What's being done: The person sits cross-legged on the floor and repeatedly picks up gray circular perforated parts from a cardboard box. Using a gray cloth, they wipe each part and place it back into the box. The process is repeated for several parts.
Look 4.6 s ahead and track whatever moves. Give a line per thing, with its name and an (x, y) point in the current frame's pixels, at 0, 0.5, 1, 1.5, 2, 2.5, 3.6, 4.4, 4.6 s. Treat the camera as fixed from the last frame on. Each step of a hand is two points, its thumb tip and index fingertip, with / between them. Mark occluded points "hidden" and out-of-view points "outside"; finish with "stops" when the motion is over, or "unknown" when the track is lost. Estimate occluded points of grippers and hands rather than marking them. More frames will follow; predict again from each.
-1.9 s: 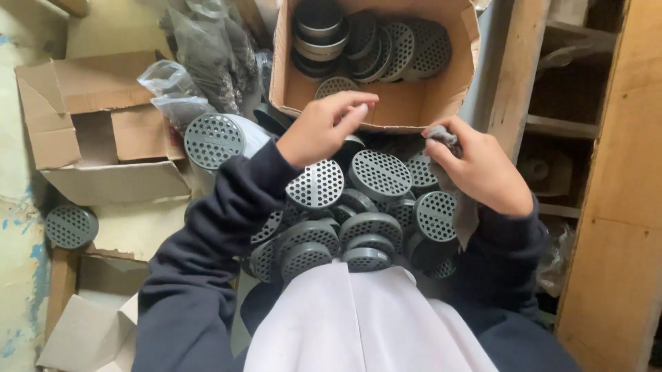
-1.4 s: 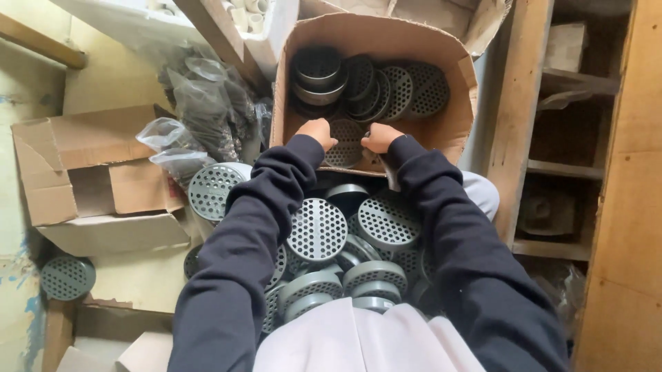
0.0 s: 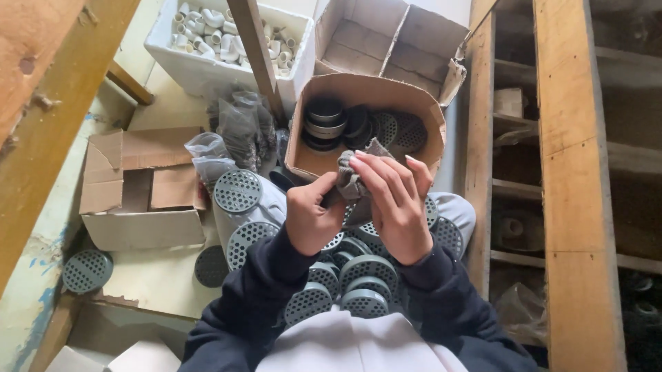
gray cloth: (359, 178) (377, 190) (340, 263) (378, 191) (359, 195) (341, 198) (321, 203) (341, 222) (325, 223)
gray round perforated cover: (341, 194) (336, 217) (343, 209) (350, 222) (352, 198) (303, 201) (313, 219) (315, 208) (317, 204)
left hand: (342, 188)/(353, 184) (324, 213)/(343, 204) (309, 218)/(309, 206) (350, 217)/(357, 203) (307, 217)/(301, 216) (267, 201)/(274, 155) (272, 224)/(296, 166) (268, 212)/(286, 157) (274, 206)/(290, 155)
right hand: (371, 186)/(352, 159) (381, 206)/(394, 192) (348, 210)/(338, 220) (378, 192)/(384, 182) (359, 210)/(345, 225) (340, 224)/(329, 210) (332, 217)/(321, 202) (337, 221)/(334, 210) (325, 236)/(315, 233)

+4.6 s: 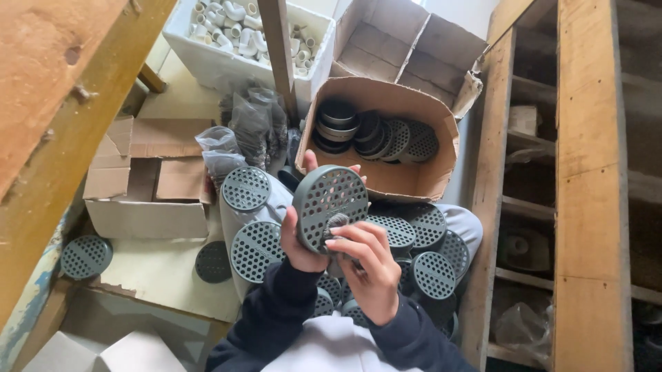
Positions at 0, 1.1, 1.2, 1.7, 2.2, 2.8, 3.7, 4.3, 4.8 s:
gray cloth: (339, 229) (362, 213) (361, 218) (344, 217) (399, 206) (384, 200) (346, 215) (350, 210) (328, 240)
gray round perforated cover: (330, 209) (329, 221) (319, 210) (327, 223) (352, 203) (338, 224) (332, 222) (328, 221) (338, 223)
left hand: (287, 208)/(306, 157) (302, 222)/(309, 170) (285, 219)/(292, 162) (310, 225)/(319, 172) (315, 203)/(321, 178) (304, 204)/(321, 164) (306, 216)/(315, 157) (302, 214)/(317, 155) (321, 219)/(332, 158)
right hand: (337, 243)/(329, 239) (367, 197)/(365, 192) (364, 208)/(364, 204) (355, 203)/(346, 199) (386, 200)/(399, 184) (374, 213)/(395, 184) (358, 228)/(351, 226) (357, 221)/(351, 220) (341, 250)/(331, 247)

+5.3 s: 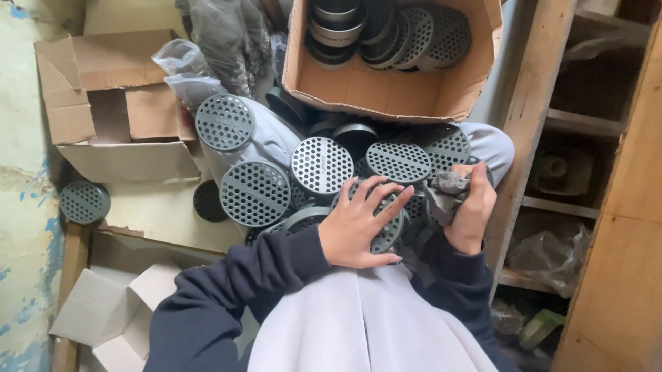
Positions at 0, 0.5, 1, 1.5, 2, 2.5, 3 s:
gray cloth: (445, 193) (449, 79) (426, 61) (429, 24) (431, 142) (376, 185) (383, 186)
gray round perforated cover: (414, 37) (414, 37) (424, 22) outside (381, 113) (333, 155) (374, 123)
left hand: (400, 260)/(413, 189) (421, 87)/(413, 52) (415, 49)/(423, 34) outside (395, 73)/(384, 50) (264, 97)/(316, 121) (273, 103)/(302, 80)
right hand: (481, 166)/(456, 177) (458, 41)/(450, 37) (431, 32)/(440, 32) (412, 10)/outside (494, 97)/(491, 51) (421, 138)/(407, 108) (459, 175)/(437, 137)

